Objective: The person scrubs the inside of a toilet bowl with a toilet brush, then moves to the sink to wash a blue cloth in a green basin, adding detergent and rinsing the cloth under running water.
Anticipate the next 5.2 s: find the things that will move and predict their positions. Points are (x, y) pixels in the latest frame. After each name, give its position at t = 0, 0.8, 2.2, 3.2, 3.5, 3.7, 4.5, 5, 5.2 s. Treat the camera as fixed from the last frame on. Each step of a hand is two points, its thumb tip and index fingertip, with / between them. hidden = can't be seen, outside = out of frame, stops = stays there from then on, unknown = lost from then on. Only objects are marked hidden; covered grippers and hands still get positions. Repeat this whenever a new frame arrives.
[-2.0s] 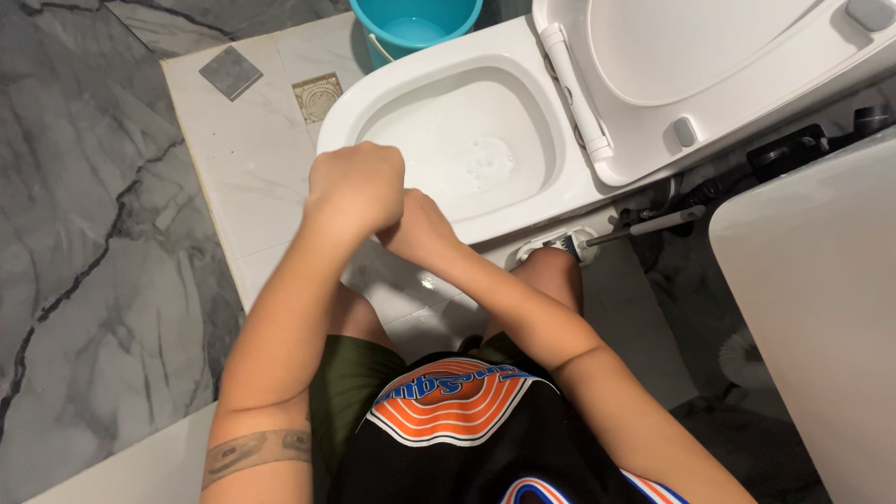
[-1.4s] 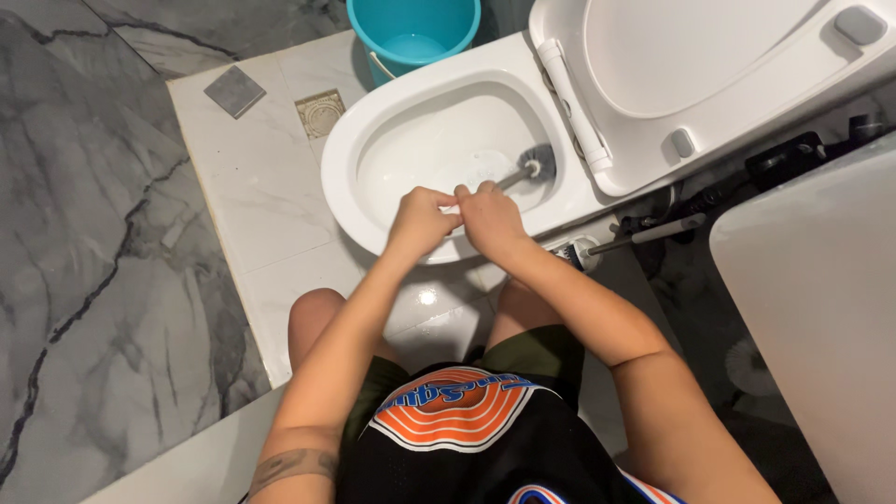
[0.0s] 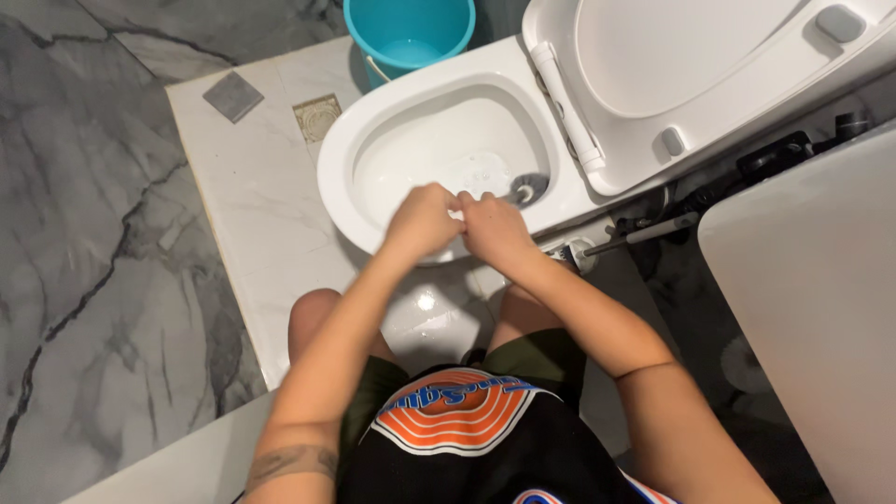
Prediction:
toilet brush with white handle and round gray head: (490, 204) (461, 155) (462, 143) (476, 182) (480, 192) (445, 217) (390, 237) (435, 216) (438, 233)
left hand: (464, 224)/(462, 201) (453, 195)/(448, 186) (439, 167)/(437, 162) (462, 196)/(463, 185) (466, 206)/(465, 206) (424, 226)/(422, 224) (363, 256)/(364, 250) (410, 244)/(411, 231) (396, 254)/(399, 242)
right hand: (468, 226)/(464, 202) (449, 189)/(443, 173) (439, 159)/(442, 149) (472, 201)/(470, 199) (461, 206)/(470, 206) (416, 238)/(428, 233) (360, 266)/(375, 261) (412, 240)/(420, 236) (404, 254)/(414, 251)

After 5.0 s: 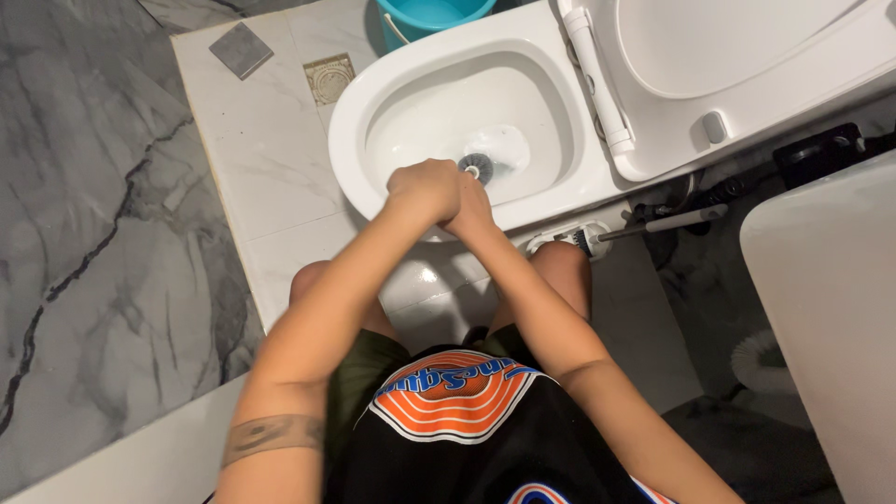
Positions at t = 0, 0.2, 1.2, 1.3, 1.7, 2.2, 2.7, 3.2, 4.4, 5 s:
toilet brush with white handle and round gray head: (462, 182) (465, 200) (497, 165) (497, 170) (504, 180) (511, 162) (511, 153) (501, 164) (506, 158) (486, 220)
left hand: (437, 207)/(438, 195) (423, 215)/(426, 204) (478, 193)/(479, 182) (479, 191)/(480, 182) (484, 203)/(483, 193) (485, 190)/(480, 192) (492, 171)/(486, 170) (492, 178)/(488, 171) (488, 179)/(487, 176) (496, 259)/(480, 156)
right hand: (434, 205)/(443, 202) (426, 218)/(437, 216) (472, 188)/(479, 188) (472, 189)/(481, 187) (475, 198)/(485, 197) (482, 189)/(488, 188) (485, 175)/(494, 169) (481, 180)/(490, 176) (482, 174)/(487, 170) (468, 215)/(475, 168)

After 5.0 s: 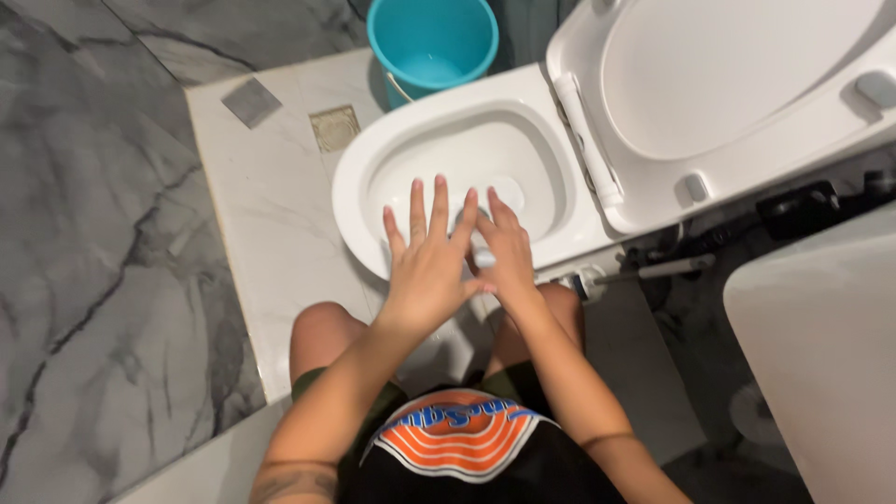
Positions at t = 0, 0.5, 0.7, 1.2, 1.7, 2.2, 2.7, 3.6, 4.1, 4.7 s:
toilet brush with white handle and round gray head: (480, 252) (479, 254) (479, 256) (481, 261) (480, 263) (483, 254) (482, 258) (533, 260) (460, 247) (507, 205)
left hand: (489, 292)/(472, 195) (476, 300)/(455, 205) (468, 295)/(449, 203) (462, 291)/(443, 203) (461, 292)/(449, 205) (469, 278)/(464, 208) (479, 263)/(475, 252) (445, 257)/(442, 224) (438, 257)/(433, 225) (417, 248)/(408, 220)
right hand: (463, 248)/(470, 203) (454, 264)/(482, 204) (453, 266)/(483, 203) (453, 275)/(487, 206) (451, 277)/(486, 203) (466, 262)/(479, 245) (510, 286)/(504, 261) (574, 277)/(573, 272) (496, 273)/(494, 267) (518, 225)/(517, 224)

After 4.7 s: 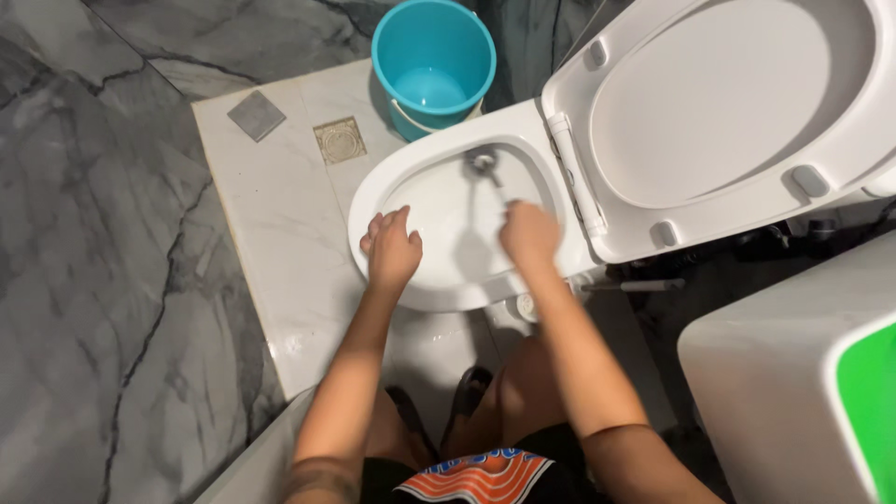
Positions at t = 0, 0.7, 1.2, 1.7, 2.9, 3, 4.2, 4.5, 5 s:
toilet brush with white handle and round gray head: (501, 196) (529, 205) (415, 247) (497, 182) (453, 271) (448, 269) (509, 354) (504, 298) (519, 273)
left hand: (413, 234)/(405, 207) (400, 244)/(387, 213) (393, 281)/(378, 249) (392, 293)/(377, 258) (426, 273)/(422, 264) (425, 275)/(421, 266) (409, 285)/(409, 279) (399, 269)/(400, 259) (386, 280)/(386, 270)
right hand: (511, 216)/(510, 214) (538, 209)/(542, 207) (435, 261)/(435, 256) (497, 181)/(503, 181) (466, 287)/(478, 272) (463, 290)/(475, 276) (523, 380)/(530, 373) (507, 283)/(517, 284) (532, 235)/(537, 234)

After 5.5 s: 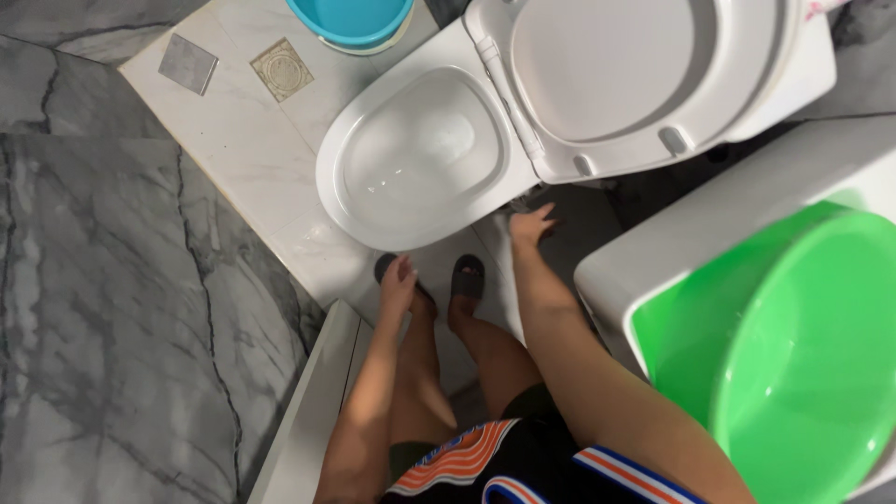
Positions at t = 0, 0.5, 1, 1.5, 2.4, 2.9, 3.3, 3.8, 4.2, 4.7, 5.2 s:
blue cloth: outside outside outside outside outside outside (778, 337) (765, 329) (765, 332) (774, 341) (799, 365)
left hand: (417, 269)/(409, 252) (431, 292)/(415, 245) (483, 342)/(459, 291) (656, 439)/(669, 370) outside/(856, 466) outside (808, 400)/(816, 353) (816, 380)/(807, 345) (764, 375)/(759, 344) (801, 369)/(805, 362) (887, 403)/(879, 367)
right hand: (518, 211)/(556, 191) (441, 297)/(456, 243) (530, 433)/(532, 378) outside outside outside outside outside outside outside outside

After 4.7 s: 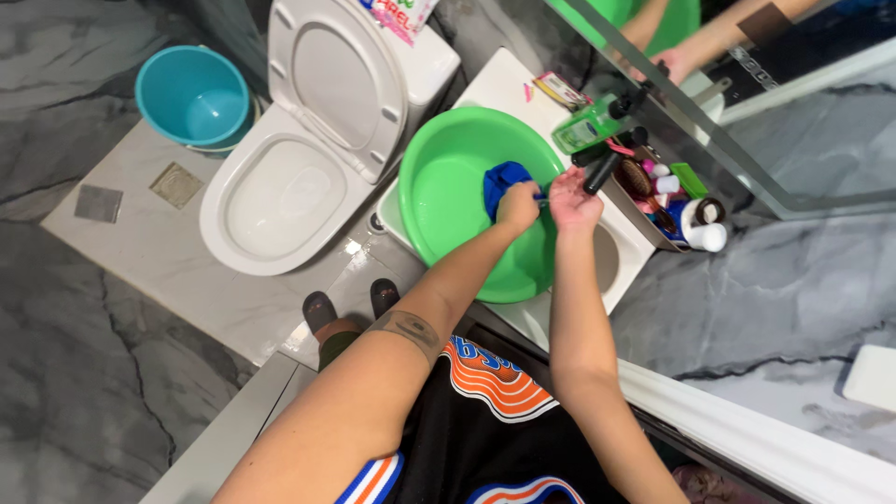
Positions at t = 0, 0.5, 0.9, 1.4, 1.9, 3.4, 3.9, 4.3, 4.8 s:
blue cloth: (507, 188) (528, 195) (534, 198) (510, 205) (502, 202) (533, 187) (577, 163) (490, 176) (495, 183)
left hand: (530, 198)/(535, 194) (579, 192)/(575, 176) (573, 203)/(576, 174) (524, 189)/(527, 172) (545, 188)/(536, 192) (552, 194)/(578, 133) (568, 165)/(611, 127) (479, 194)/(493, 170) (487, 181)/(489, 162)
right hand: (588, 175)/(584, 166) (607, 206)/(597, 195) (595, 200)/(596, 186) (566, 181)/(558, 177) (583, 212)/(570, 206) (568, 197)/(572, 180) (537, 186)/(539, 183) (496, 195)/(505, 170) (492, 197)/(511, 185)

